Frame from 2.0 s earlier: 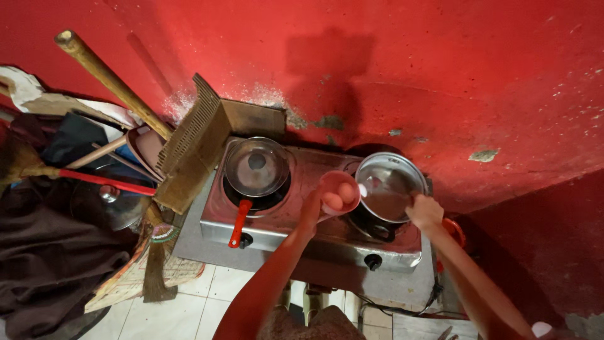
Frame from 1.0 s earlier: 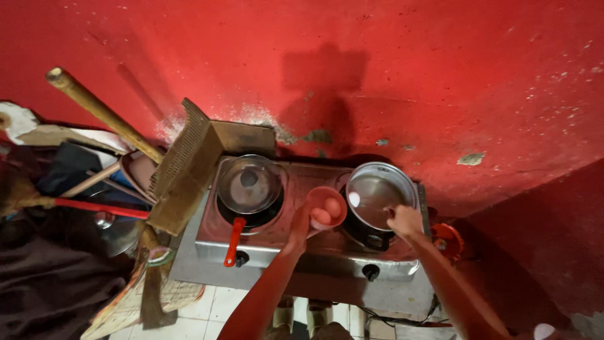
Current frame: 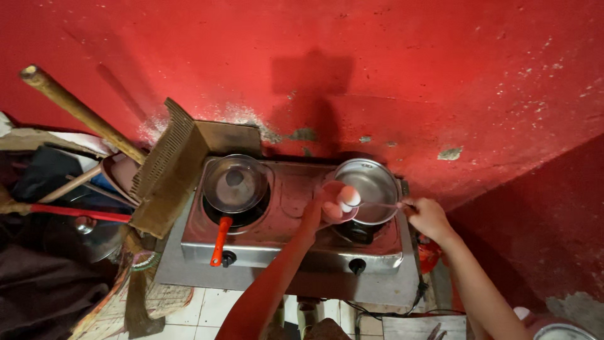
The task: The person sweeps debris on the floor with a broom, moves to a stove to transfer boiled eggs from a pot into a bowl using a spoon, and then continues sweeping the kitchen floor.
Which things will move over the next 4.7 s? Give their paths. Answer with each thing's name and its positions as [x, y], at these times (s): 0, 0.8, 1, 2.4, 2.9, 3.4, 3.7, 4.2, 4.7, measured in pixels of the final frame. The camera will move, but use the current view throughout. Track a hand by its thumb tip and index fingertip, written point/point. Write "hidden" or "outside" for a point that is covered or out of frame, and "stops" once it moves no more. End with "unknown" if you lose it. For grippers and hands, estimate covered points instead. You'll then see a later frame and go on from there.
pink plastic bowl: [338, 202] [354, 197] [353, 197] [415, 277] outside outside outside hidden hidden
metal spoon: [372, 205] [390, 182] [392, 186] outside outside outside outside hidden hidden
white boiled egg: [350, 196] [365, 198] [365, 197] [424, 289] outside outside outside hidden hidden
left hand: [320, 193]/[328, 196] [335, 189]/[341, 192] [335, 188]/[341, 191] [405, 249]/[410, 258] outside outside outside unknown
right hand: [403, 207]/[401, 206] [405, 198]/[415, 198] [413, 194]/[423, 196] outside outside outside outside unknown

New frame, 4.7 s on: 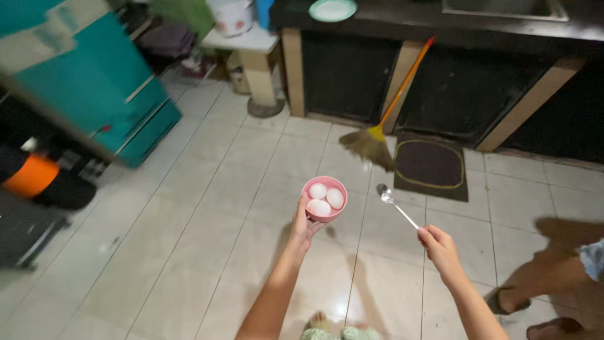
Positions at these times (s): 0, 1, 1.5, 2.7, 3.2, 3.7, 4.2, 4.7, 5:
pink plastic bowl: [324, 198] [378, 2] outside stops
metal spoon: [398, 208] [409, 10] outside outside stops
white boiled egg: [335, 198] outside outside stops
orange-handled broom: [387, 115] [387, 115] [387, 115] [377, 128] [346, 138] [348, 153] [345, 157] [339, 157] [316, 137]
left hand: [303, 191]/[317, 189] outside/[372, 7] outside outside [344, 53]/[348, 51] [330, 81]/[333, 80] [330, 88]/[334, 85] [324, 74]/[328, 73] [318, 67]/[323, 63]
right hand: [421, 228]/[419, 239] [418, 22]/[414, 27] [432, 2]/[428, 6] [386, 65]/[385, 70] [337, 86]/[336, 85] [341, 108]/[340, 108] [325, 119]/[324, 120] [317, 106]/[321, 113] [319, 106]/[320, 110]

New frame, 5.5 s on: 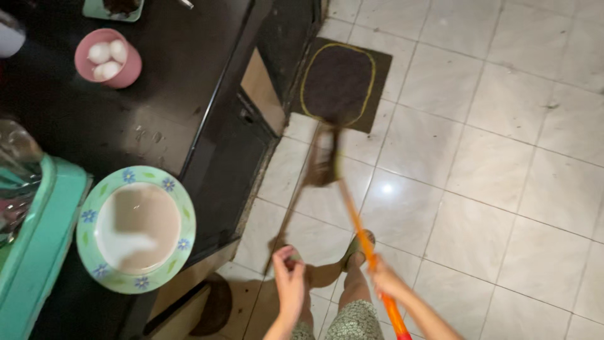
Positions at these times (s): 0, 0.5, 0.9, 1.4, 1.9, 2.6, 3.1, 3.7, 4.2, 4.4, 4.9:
orange-handled broom: [349, 206] [381, 190] [359, 201] [436, 162] [427, 112] [402, 38] [374, 30] [422, 57] [478, 75] [446, 66] [541, 42]
left hand: [301, 264]/[292, 250] [376, 273]/[379, 265] [336, 237]/[339, 228] [374, 262]/[367, 246] [369, 186]/[362, 174] [329, 62]/[324, 57] [369, 59]/[362, 54] [393, 45]/[386, 41] [386, 51]/[378, 45] [390, 55]/[382, 50] [390, 60]/[382, 53]
right hand: [371, 268]/[371, 261] [389, 210]/[390, 216] [373, 261]/[374, 259] [436, 186]/[439, 193] [438, 159]/[437, 161] [402, 81]/[404, 85] [382, 87]/[381, 90] [432, 123]/[430, 117] [466, 123]/[464, 125] [451, 131]/[449, 125] [516, 97]/[514, 97]

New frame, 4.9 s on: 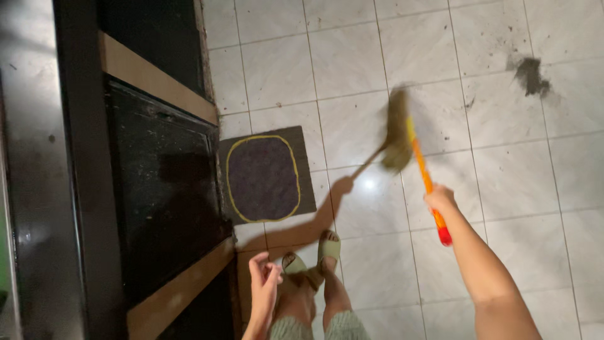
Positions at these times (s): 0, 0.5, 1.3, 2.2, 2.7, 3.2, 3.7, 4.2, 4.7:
orange-handled broom: [418, 156] [251, 146] [244, 111] [339, 84] [325, 96] [305, 27] outside outside outside
left hand: [277, 266]/[267, 254] [257, 196]/[245, 187] [216, 128]/[206, 123] [228, 114]/[218, 110] [242, 99]/[232, 95] [230, 66]/[217, 64] [215, 26]/[213, 33] [218, 16]/[216, 23] [215, 0]/[206, 5]
right hand: [423, 195]/[422, 191] [280, 182]/[277, 179] [265, 134]/[267, 135] [348, 127]/[352, 117] [347, 119]/[345, 121] [326, 83]/[330, 73] [305, 6]/[304, 11] [231, 4]/[233, 9] outside

